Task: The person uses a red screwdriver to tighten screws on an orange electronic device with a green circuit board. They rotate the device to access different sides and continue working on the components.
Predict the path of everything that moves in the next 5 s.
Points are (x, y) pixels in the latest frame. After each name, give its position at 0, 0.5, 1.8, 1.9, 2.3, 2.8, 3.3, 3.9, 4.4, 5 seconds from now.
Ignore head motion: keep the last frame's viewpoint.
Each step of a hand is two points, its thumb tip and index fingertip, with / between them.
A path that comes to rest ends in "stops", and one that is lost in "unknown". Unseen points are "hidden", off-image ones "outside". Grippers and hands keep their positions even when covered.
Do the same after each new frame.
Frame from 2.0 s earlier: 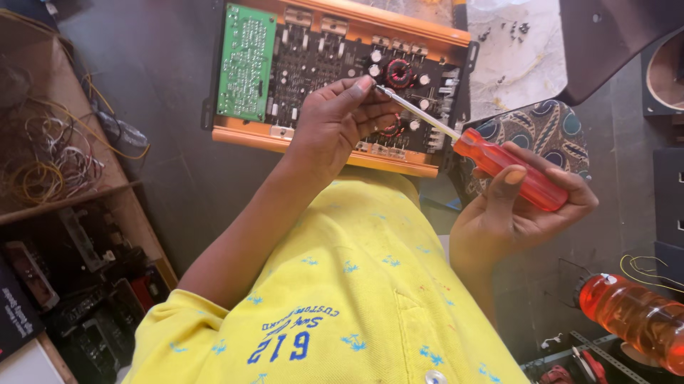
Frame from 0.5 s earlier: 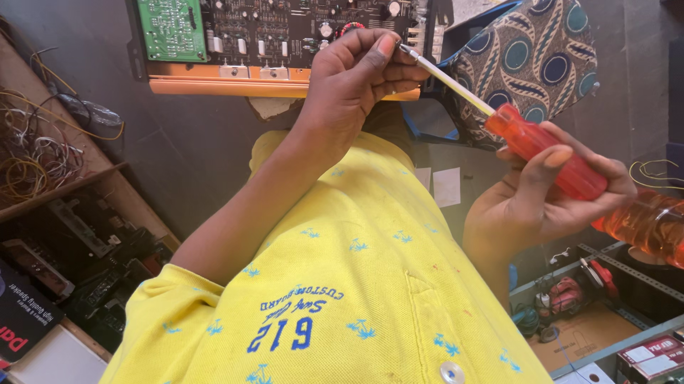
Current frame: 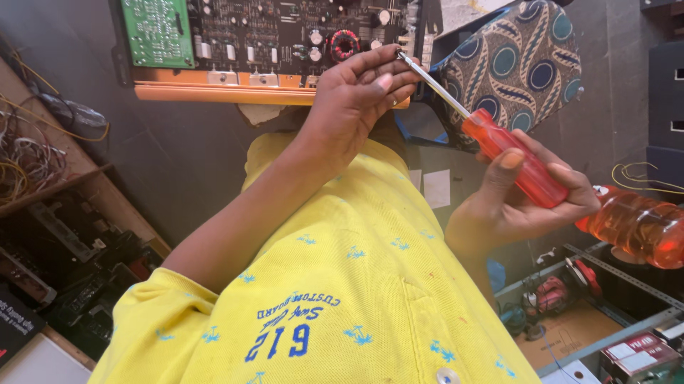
red-handled screwdriver: (485, 131) (436, 116) (430, 99) (427, 101) (461, 113) (459, 110) (459, 109) (456, 102) (453, 103) (448, 115)
small dark screw: (400, 54) (378, 63) (390, 65) (388, 68) (398, 78) (398, 82) (398, 88) (398, 93) stops
left hand: (387, 80)/(395, 50) (380, 120)/(371, 76) (387, 129)/(375, 84) (384, 128)/(375, 81) (391, 108)/(384, 75) (401, 115)/(383, 83) stops
right hand: (514, 153)/(554, 170) (448, 131)/(486, 145) (427, 126)/(465, 114) (428, 127)/(463, 116) (473, 129)/(509, 133) (472, 119)/(503, 123) (474, 116)/(508, 116) (469, 104)/(503, 105) (464, 106)/(499, 107) (459, 122)/(492, 126)

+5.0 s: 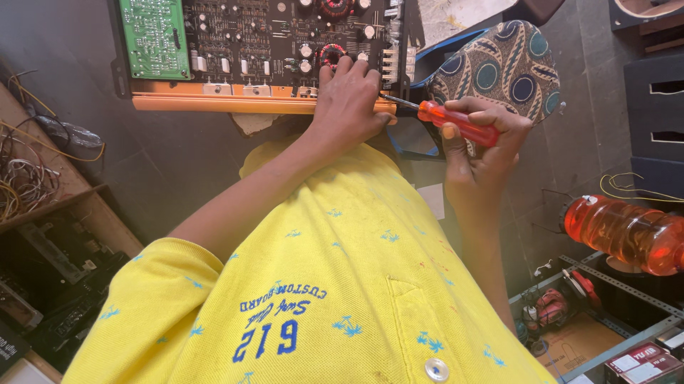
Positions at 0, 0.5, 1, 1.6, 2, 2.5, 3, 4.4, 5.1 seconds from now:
red-handled screwdriver: (435, 114) (434, 118) (431, 119) (490, 139) (500, 141) (483, 138) (516, 83) (533, 84) (487, 87)
left hand: (392, 124)/(370, 91) (391, 122)/(372, 90) (389, 122)/(371, 89) (375, 78)/(376, 79) (376, 76)/(376, 73) (360, 95)/(363, 87) (364, 93)/(366, 87) (354, 93)/(361, 91) (348, 95)/(362, 90)
right hand: (446, 120)/(477, 123) (441, 130)/(473, 128) (440, 132)/(472, 133) (516, 154)/(556, 161) (528, 158)/(566, 164) (510, 152)/(549, 159) (548, 96)/(580, 97) (569, 90)/(596, 90) (507, 92)/(540, 85)

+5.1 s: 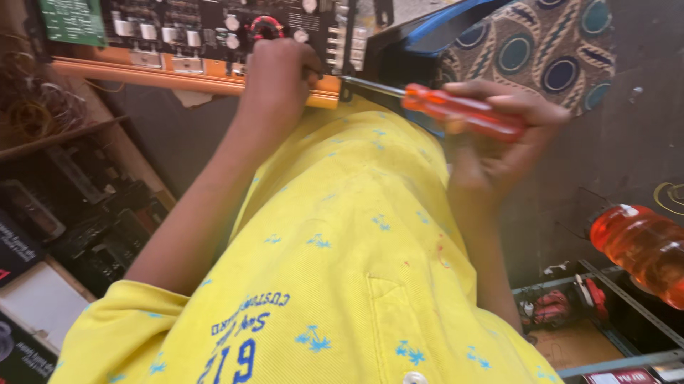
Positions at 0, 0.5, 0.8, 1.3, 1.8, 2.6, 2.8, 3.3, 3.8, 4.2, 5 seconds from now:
red-handled screwdriver: (430, 101) (393, 98) (388, 97) (374, 110) (307, 86) (305, 92) (276, 82) (290, 93) (309, 95) (392, 91) (527, 102)
orange amplifier with circuit board: (203, 28) (203, 28) (203, 28) (203, 28) (203, 28) (203, 28) (203, 28) (203, 28) (233, 42) (263, 55) (271, 69)
left hand: (301, 74)/(319, 70) (304, 74)/(322, 65) (304, 71)/(323, 64) (311, 71)/(327, 65) (307, 62)/(323, 59) (308, 62)/(319, 62) (312, 56)/(318, 55) (275, 98)/(276, 91) (321, 99)/(331, 89) (342, 94)/(341, 102) (339, 101)/(311, 90)
right hand: (452, 113)/(498, 110) (407, 114)/(450, 101) (400, 111)/(441, 103) (376, 125)/(408, 118) (311, 90)/(285, 58) (314, 89)/(328, 82) (291, 85)/(281, 82) (288, 97)/(291, 87) (351, 125)/(334, 90) (401, 119)/(384, 92) (511, 104)/(545, 93)

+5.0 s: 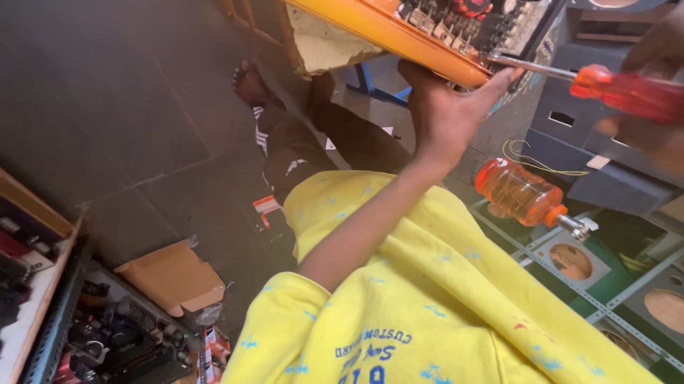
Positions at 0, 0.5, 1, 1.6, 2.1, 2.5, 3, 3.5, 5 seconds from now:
red-handled screwdriver: (601, 84) (603, 77) (593, 73) (586, 66) (590, 97) (553, 58) (542, 119) (670, 39) (643, 3)
orange amplifier with circuit board: (438, 21) (445, 40) (427, 31) (430, 40) (349, 9) outside outside stops
left hand: (511, 72)/(442, 52) (514, 72)/(447, 60) (516, 73)/(471, 67) (513, 73)/(485, 80) (507, 77)/(474, 78) (502, 75)/(481, 82) (585, 20)/(553, 26) outside outside
right hand: (595, 85)/(609, 78) (600, 82)/(592, 69) (594, 75)/(601, 72) (580, 90)/(592, 82) (586, 119)/(600, 110) (547, 103)/(566, 77) (545, 138)/(527, 136) (671, 51)/(652, 52) (627, 42)/outside

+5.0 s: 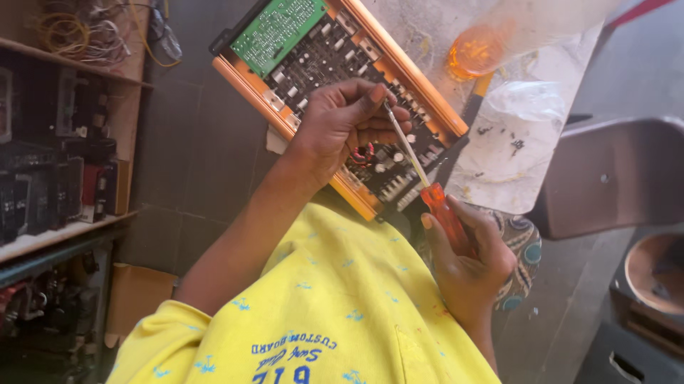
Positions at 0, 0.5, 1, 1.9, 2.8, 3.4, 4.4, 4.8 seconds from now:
red-handled screwdriver: (433, 197) (364, 154) (378, 100) (375, 18) (396, 64) (382, 39) (435, 100) (448, 131)
small dark screw: (384, 99) (340, 53) (334, 19) (321, 4) (327, 44) (321, 23) hidden hidden
left hand: (377, 87)/(389, 98) (327, 44)/(351, 60) (343, 39)/(365, 41) (343, 29)/(364, 36) (342, 44)/(362, 63) (334, 32)/(357, 49) (313, 61)/(314, 28) (305, 40)/(307, 32)
right hand: (429, 219)/(454, 201) (358, 171)/(375, 159) (380, 124)/(403, 116) (394, 32)/(406, 12) (427, 64)/(445, 60) (409, 29)/(428, 36) (473, 109)/(486, 131) (492, 147)/(500, 168)

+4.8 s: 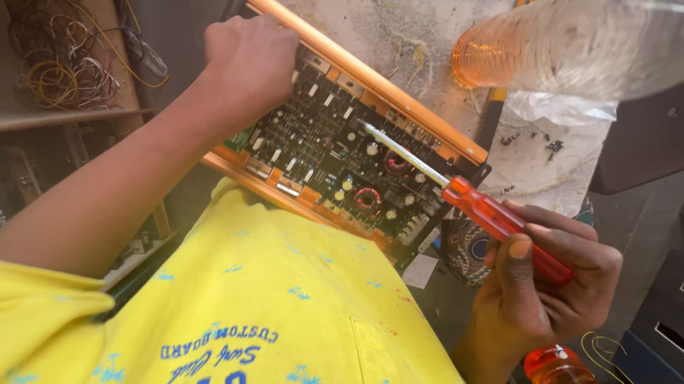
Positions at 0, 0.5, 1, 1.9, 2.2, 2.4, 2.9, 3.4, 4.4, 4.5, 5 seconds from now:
red-handled screwdriver: (466, 197) (450, 252) (432, 256) (377, 228) (375, 240) (376, 230) (349, 166) (345, 105) (284, 48) (280, 43) (235, 0)
small dark screw: hidden hidden hidden (283, 104) (280, 143) (298, 127) (273, 68) (283, 44) hidden hidden hidden
left hand: (278, 68)/(279, 55) (300, 61)/(292, 34) (299, 36)/(298, 28) (264, 100)/(278, 90) (264, 139)/(275, 123) (283, 125)/(299, 113) (305, 132)/(305, 65) (316, 127)/(289, 45) (281, 100)/(276, 53) (274, 93)/(268, 47) (231, 62)/(227, 28)
right hand: (526, 228)/(539, 243) (500, 296)/(520, 303) (484, 307)/(502, 320) (420, 296)/(454, 297) (424, 289)/(461, 308) (424, 276)/(457, 292) (377, 199)/(400, 219) (379, 124)/(400, 148) (296, 70)/(309, 58) (291, 75)/(299, 50) (253, 9)/outside

